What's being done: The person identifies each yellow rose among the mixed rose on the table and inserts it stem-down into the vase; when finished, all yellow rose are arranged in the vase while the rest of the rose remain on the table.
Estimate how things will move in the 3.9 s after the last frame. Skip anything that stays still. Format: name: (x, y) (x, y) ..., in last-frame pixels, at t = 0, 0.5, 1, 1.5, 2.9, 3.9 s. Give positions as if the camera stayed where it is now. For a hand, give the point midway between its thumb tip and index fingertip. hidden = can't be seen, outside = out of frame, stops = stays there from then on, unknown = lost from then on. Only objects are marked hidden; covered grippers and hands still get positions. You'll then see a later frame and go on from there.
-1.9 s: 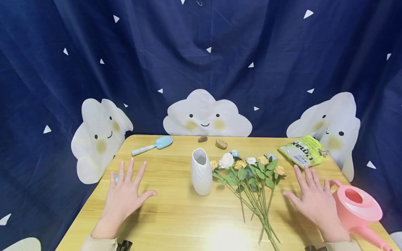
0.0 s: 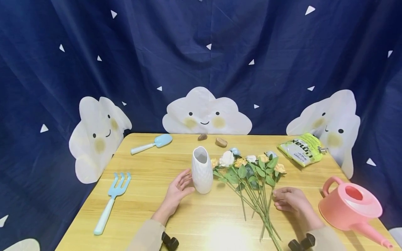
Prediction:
yellow rose: (280, 169) (280, 169) (280, 166) (289, 160) (253, 109) (257, 75)
left hand: (190, 180) (193, 180) (194, 180) (194, 180) (195, 180) (198, 182)
right hand: (274, 195) (270, 192) (273, 190) (283, 184) (244, 143) (231, 108)

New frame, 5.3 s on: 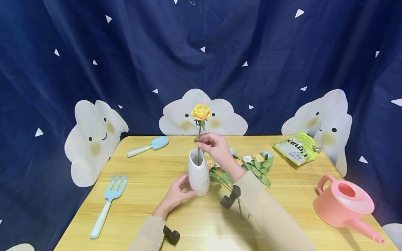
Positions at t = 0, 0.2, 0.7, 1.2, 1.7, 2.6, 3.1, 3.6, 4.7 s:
yellow rose: (201, 113) (200, 118) (182, 132) (186, 143) (183, 145) stops
yellow rose: (258, 158) (258, 158) (258, 158) (258, 158) (258, 158) (258, 158) (258, 158) (259, 158) (259, 131)
right hand: (196, 143) (195, 147) (188, 153) (193, 152) (215, 154) (265, 172) (263, 188) (261, 190) (255, 171)

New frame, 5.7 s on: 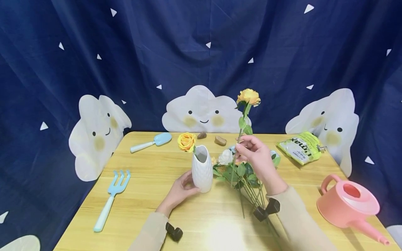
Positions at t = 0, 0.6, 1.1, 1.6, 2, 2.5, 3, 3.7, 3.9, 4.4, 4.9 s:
yellow rose: (249, 98) (245, 72) (235, 69) (211, 91) (195, 105) (189, 111) (186, 125) stops
right hand: (236, 144) (223, 121) (213, 118) (205, 135) (201, 142) (199, 147) (199, 146) (219, 147) (227, 152) (238, 170) (234, 182)

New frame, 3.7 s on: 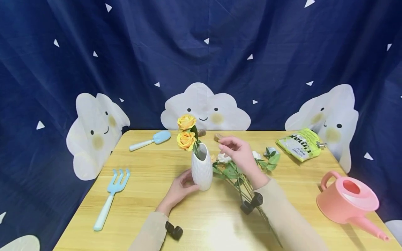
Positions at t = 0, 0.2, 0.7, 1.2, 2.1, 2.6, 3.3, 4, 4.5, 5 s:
yellow rose: (213, 159) (213, 159) (213, 159) (213, 159) (212, 158) (213, 149) (223, 127) (240, 85) (242, 68) (211, 89)
right hand: (218, 145) (227, 150) (237, 168) (234, 180) (229, 184) (229, 175) (231, 164) (224, 129) (218, 114) (204, 131)

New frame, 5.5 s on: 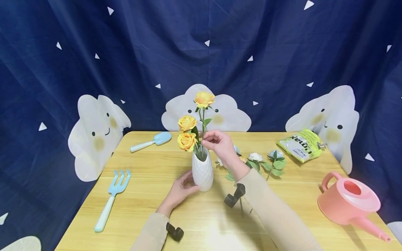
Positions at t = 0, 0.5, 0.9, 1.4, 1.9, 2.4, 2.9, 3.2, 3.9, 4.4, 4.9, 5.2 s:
yellow rose: (204, 100) (200, 106) (200, 108) (200, 114) (202, 117) (206, 124) (207, 130) stops
right hand: (202, 141) (201, 145) (201, 143) (202, 145) (204, 147) (209, 148) (227, 158) (241, 160) (253, 179) (252, 185) (250, 187) (252, 183)

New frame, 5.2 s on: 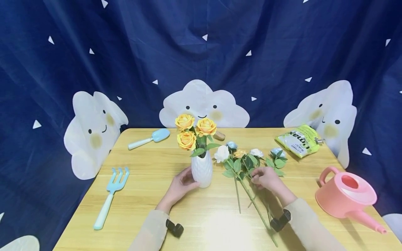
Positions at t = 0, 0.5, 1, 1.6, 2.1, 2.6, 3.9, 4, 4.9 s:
yellow rose: (240, 154) (244, 147) (245, 144) (248, 118) (280, 107) (290, 117) (229, 129) (229, 130) (216, 140)
right hand: (251, 179) (250, 172) (246, 168) (244, 148) (247, 134) (245, 136) (209, 150) (209, 151) (206, 164)

